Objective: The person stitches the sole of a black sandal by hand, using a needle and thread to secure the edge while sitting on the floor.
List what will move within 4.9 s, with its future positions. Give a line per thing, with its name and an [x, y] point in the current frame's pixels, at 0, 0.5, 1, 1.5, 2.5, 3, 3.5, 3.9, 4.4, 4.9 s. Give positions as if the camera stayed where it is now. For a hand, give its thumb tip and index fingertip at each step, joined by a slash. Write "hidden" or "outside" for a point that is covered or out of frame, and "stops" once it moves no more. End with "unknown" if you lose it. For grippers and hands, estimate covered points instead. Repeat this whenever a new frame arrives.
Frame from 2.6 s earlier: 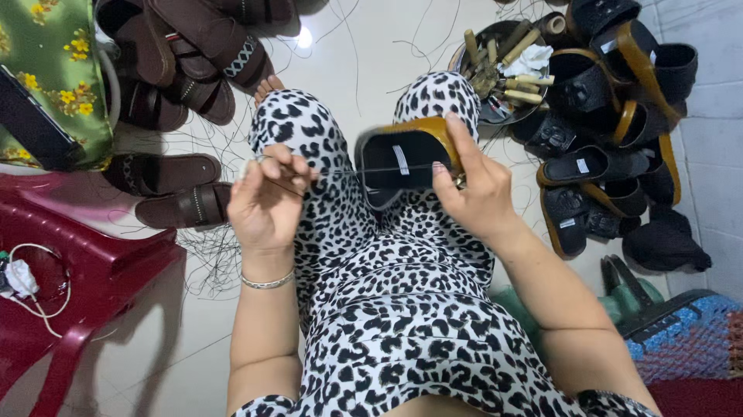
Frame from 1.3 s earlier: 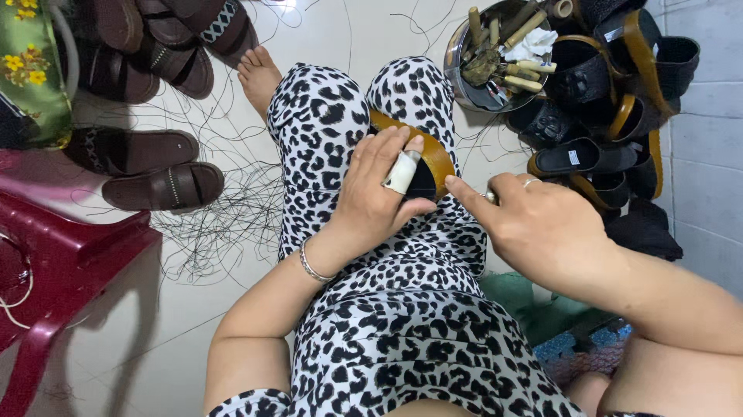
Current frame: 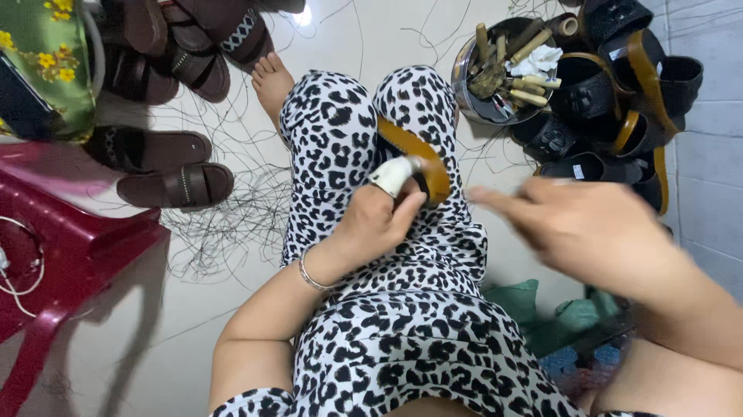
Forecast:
stitching awl: hidden hidden hidden hidden [461, 202] [508, 228] [490, 200] [508, 178] [478, 192] [486, 193]
black stitching thread: hidden [466, 204] hidden hidden hidden [455, 218] [454, 183] hidden hidden hidden
left hand: [426, 193]/[424, 178] [418, 179]/[421, 157] [387, 205]/[390, 177] [349, 175]/[345, 165] [415, 249]/[375, 256] [366, 194]/[333, 141] [321, 165]/[294, 168] [374, 211]/[386, 200] [336, 166]/[299, 134] [444, 215]/[415, 149]
right hand: [520, 217]/[480, 193] [470, 208]/[474, 235] [473, 172]/[470, 174] [559, 144]/[574, 119] [427, 202]/[442, 153] [467, 221]/[456, 223] [502, 141]/[490, 175] [472, 185]/[470, 127] [477, 209]/[448, 186] [511, 208]/[455, 181]

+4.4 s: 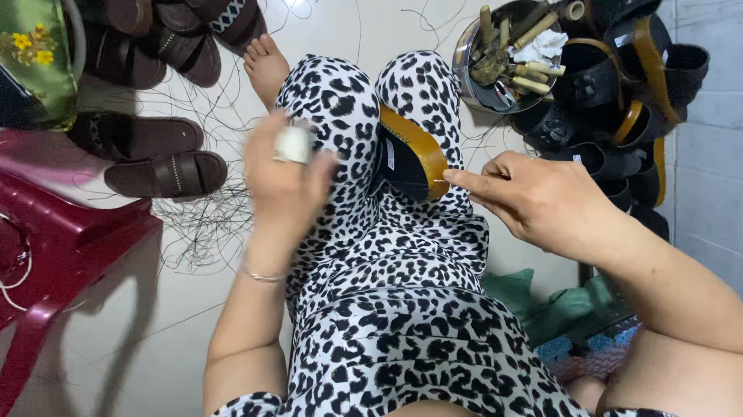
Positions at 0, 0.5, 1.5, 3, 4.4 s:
left hand: [334, 153]/[295, 120] [446, 204]/[417, 135] [422, 203]/[429, 174] [212, 144]/[202, 131] [368, 191]/[378, 182]
right hand: [480, 198]/[450, 174] [515, 197]/[458, 169] [488, 181]/[451, 169] unknown

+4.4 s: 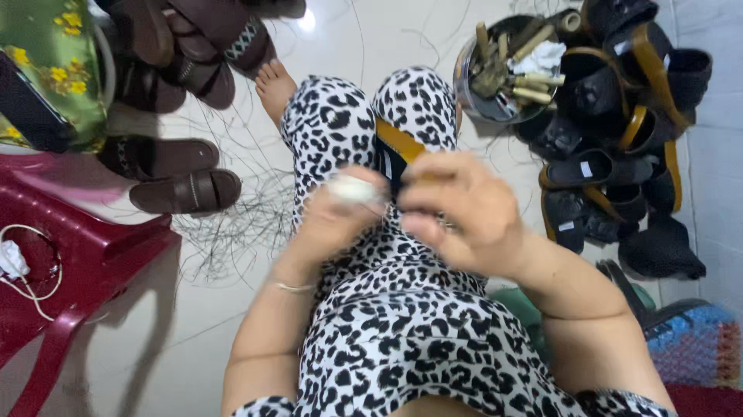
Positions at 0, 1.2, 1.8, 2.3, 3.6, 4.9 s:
stitching awl: hidden hidden [485, 199] [441, 194] [489, 215] [475, 207]
left hand: [364, 194]/[374, 184] [357, 179]/[322, 148] [440, 211]/[416, 148] [422, 210]/[402, 186] [403, 176]/[407, 157] [417, 231]/[418, 197]
right hand: [402, 215]/[400, 200] [478, 195]/[466, 172] [500, 210]/[451, 188] [447, 199]/[440, 180] [462, 209]/[473, 234] [455, 208]/[444, 200]

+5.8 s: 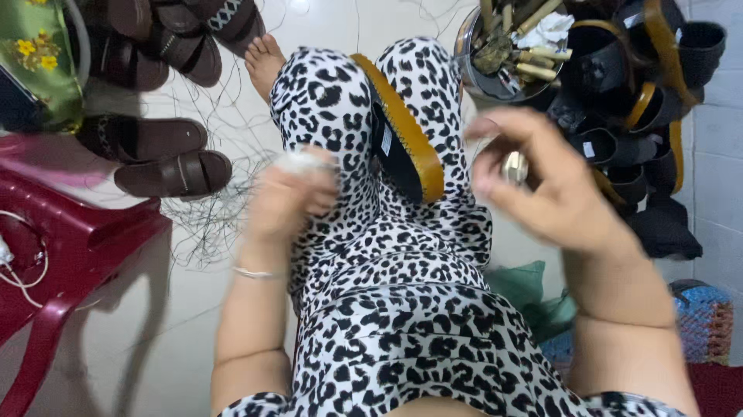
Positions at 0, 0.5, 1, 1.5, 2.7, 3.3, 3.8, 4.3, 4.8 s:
stitching awl: [514, 168] [477, 184] [479, 186] [445, 186] [502, 186] [437, 216] [460, 209] [483, 202] [477, 199]
black stitching thread: [419, 191] [404, 186] hidden hidden [454, 190] [411, 204] [683, 106] [448, 198] [492, 144]
left hand: [327, 182]/[327, 171] [379, 180]/[353, 136] [436, 205]/[411, 139] [419, 225]/[418, 206] [435, 203]/[422, 149] [397, 222]/[402, 186] [220, 155]/[214, 149] [416, 228]/[413, 190] [416, 185]/[386, 193]
right hand: [475, 186]/[470, 146] [478, 203]/[444, 177] [500, 203]/[450, 177] [446, 193]/[443, 173] [479, 195]/[475, 195] [423, 208]/[415, 202] [714, 100]/[724, 89] [459, 203]/[449, 195] [475, 147]/[471, 186]

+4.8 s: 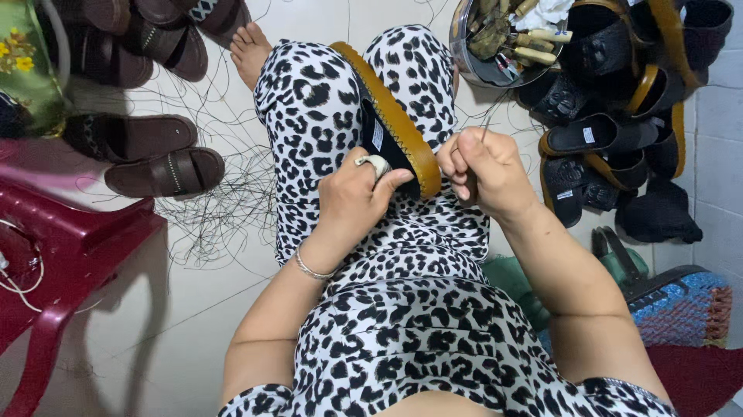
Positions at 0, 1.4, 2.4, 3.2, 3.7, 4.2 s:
stitching awl: [470, 188] [510, 144] [478, 196] [441, 190] [437, 191] [516, 192]
black stitching thread: [484, 130] hidden hidden hidden hidden [461, 191]
left hand: [408, 175]/[377, 184] [327, 172]/[290, 149] [434, 213]/[412, 144] [423, 210]/[403, 167] [406, 205]/[411, 191] [412, 195]/[409, 163]
right hand: [467, 134]/[463, 174] [495, 156]/[492, 118] [472, 211]/[450, 191] [439, 197]/[440, 182] [443, 193]/[438, 178] [527, 206]/[497, 172]

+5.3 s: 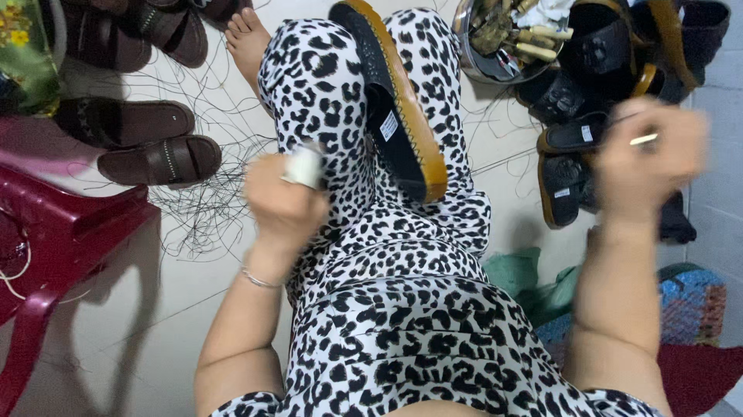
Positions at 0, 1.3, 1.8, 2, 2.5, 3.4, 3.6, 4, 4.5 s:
stitching awl: [642, 140] [482, 185] [476, 182] [474, 181] [482, 187] [438, 184] [433, 186] [524, 186] [494, 208]
black stitching thread: hidden [449, 180] [415, 184] [403, 185] hidden hidden hidden [463, 192] [459, 202]
left hand: [298, 167]/[305, 164] [415, 183]/[386, 180] [208, 163]/[203, 170] [260, 152]/[239, 128] [445, 204]/[417, 134] [414, 221]/[419, 204] [411, 195]/[415, 178] [423, 191]/[415, 154] [373, 162]/[378, 148]
right hand: [639, 109]/[623, 118] [473, 147]/[466, 183] [483, 185]/[468, 152] [466, 192]/[446, 176] [500, 202]/[449, 175] [448, 190]/[448, 181] [448, 189]/[443, 181] [498, 203]/[487, 168] [469, 206]/[458, 222]

